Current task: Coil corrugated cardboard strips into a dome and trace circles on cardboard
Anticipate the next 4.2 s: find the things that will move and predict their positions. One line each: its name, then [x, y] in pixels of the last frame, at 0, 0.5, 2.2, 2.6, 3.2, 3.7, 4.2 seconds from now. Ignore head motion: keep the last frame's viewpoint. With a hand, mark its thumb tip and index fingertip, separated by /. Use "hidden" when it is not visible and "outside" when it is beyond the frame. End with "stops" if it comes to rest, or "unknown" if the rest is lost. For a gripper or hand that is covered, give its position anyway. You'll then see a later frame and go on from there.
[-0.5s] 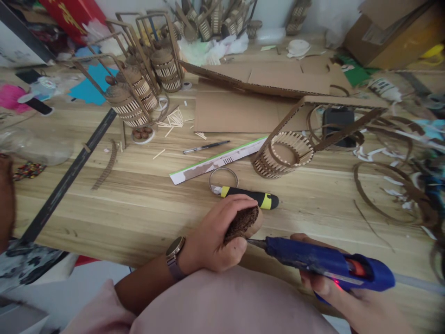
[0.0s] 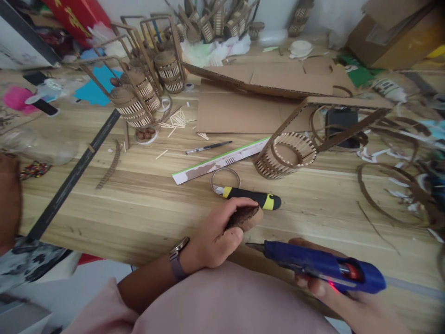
blue hot glue gun: hidden [333, 260] hidden [373, 281] [342, 271] [332, 268] [326, 268]
left hand: [243, 231]/[257, 206] [242, 228]/[257, 207] [263, 240]/[255, 196] [263, 257]/[250, 196] [255, 265]/[251, 201] [258, 267]/[254, 205] [254, 273]/[253, 205]

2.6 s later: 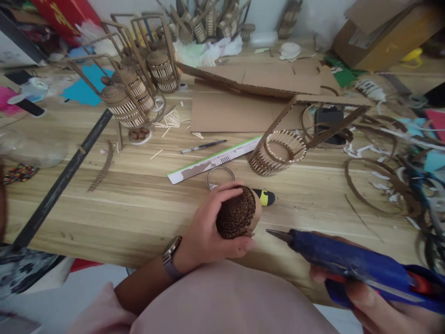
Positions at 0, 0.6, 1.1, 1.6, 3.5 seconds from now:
blue hot glue gun: [358, 265] [331, 258] [322, 256] [317, 257] [318, 260]
left hand: [258, 249]/[244, 192] [251, 257]/[246, 197] [254, 259]/[248, 200] [250, 264]/[248, 200] [238, 230]/[249, 200]
right hand: [337, 275]/[325, 268] [324, 279]/[300, 279] [317, 278]/[297, 286] [318, 277]/[295, 287] [302, 278]/[300, 288]

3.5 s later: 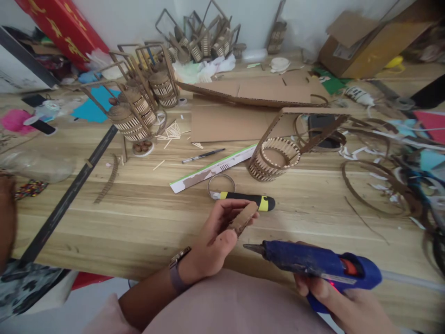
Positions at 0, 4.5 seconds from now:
blue hot glue gun: [318, 263] [294, 197]
left hand: [237, 235]/[247, 206] [181, 169]/[183, 163]
right hand: [303, 281]/[304, 293] [286, 202]/[278, 209]

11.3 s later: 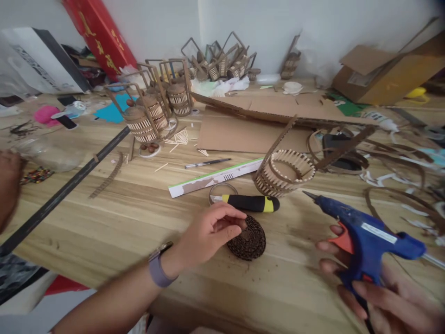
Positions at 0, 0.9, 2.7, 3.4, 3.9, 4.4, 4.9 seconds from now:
blue hot glue gun: [363, 234] [373, 233] [435, 202] [423, 198] stops
coiled corrugated cardboard dome: [247, 238] [247, 238] [247, 238] [243, 234] [246, 221] stops
left hand: [242, 229]/[247, 220] [242, 240]/[255, 235] [233, 234]/[254, 235] [231, 226]/[239, 217] [251, 222]/[250, 212] [252, 227]/[251, 214] [251, 225]/[250, 210]
right hand: [338, 276]/[334, 237] [348, 273]/[346, 238] [415, 207]/[424, 207] [247, 258]/[244, 208] [245, 239]/[256, 203] [252, 230]/[246, 222] [279, 219]/[270, 206]

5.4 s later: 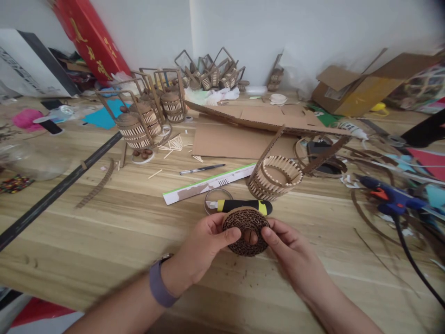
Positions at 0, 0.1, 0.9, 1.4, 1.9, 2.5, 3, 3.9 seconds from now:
coiled corrugated cardboard dome: [246, 231] [248, 231] [248, 236] [248, 234] [251, 238] [250, 240] [248, 235] [247, 236]
small brown nut-shaped knob: [250, 238] [251, 237] [252, 243] [252, 240] [256, 246] [256, 249] [251, 243] [250, 244]
left hand: [246, 229]/[247, 223] [242, 222]/[248, 225] [252, 240]/[246, 224] [254, 240]/[246, 220] [256, 241]/[251, 229] [247, 229]/[250, 229] [248, 236]/[242, 224] [254, 241]/[248, 222]
right hand: [260, 226]/[253, 238] [260, 226]/[253, 237] [256, 228]/[255, 247] [257, 229]/[254, 244] [263, 223]/[253, 242] [265, 222]/[260, 234] [256, 228]/[245, 233] [254, 230]/[247, 240]

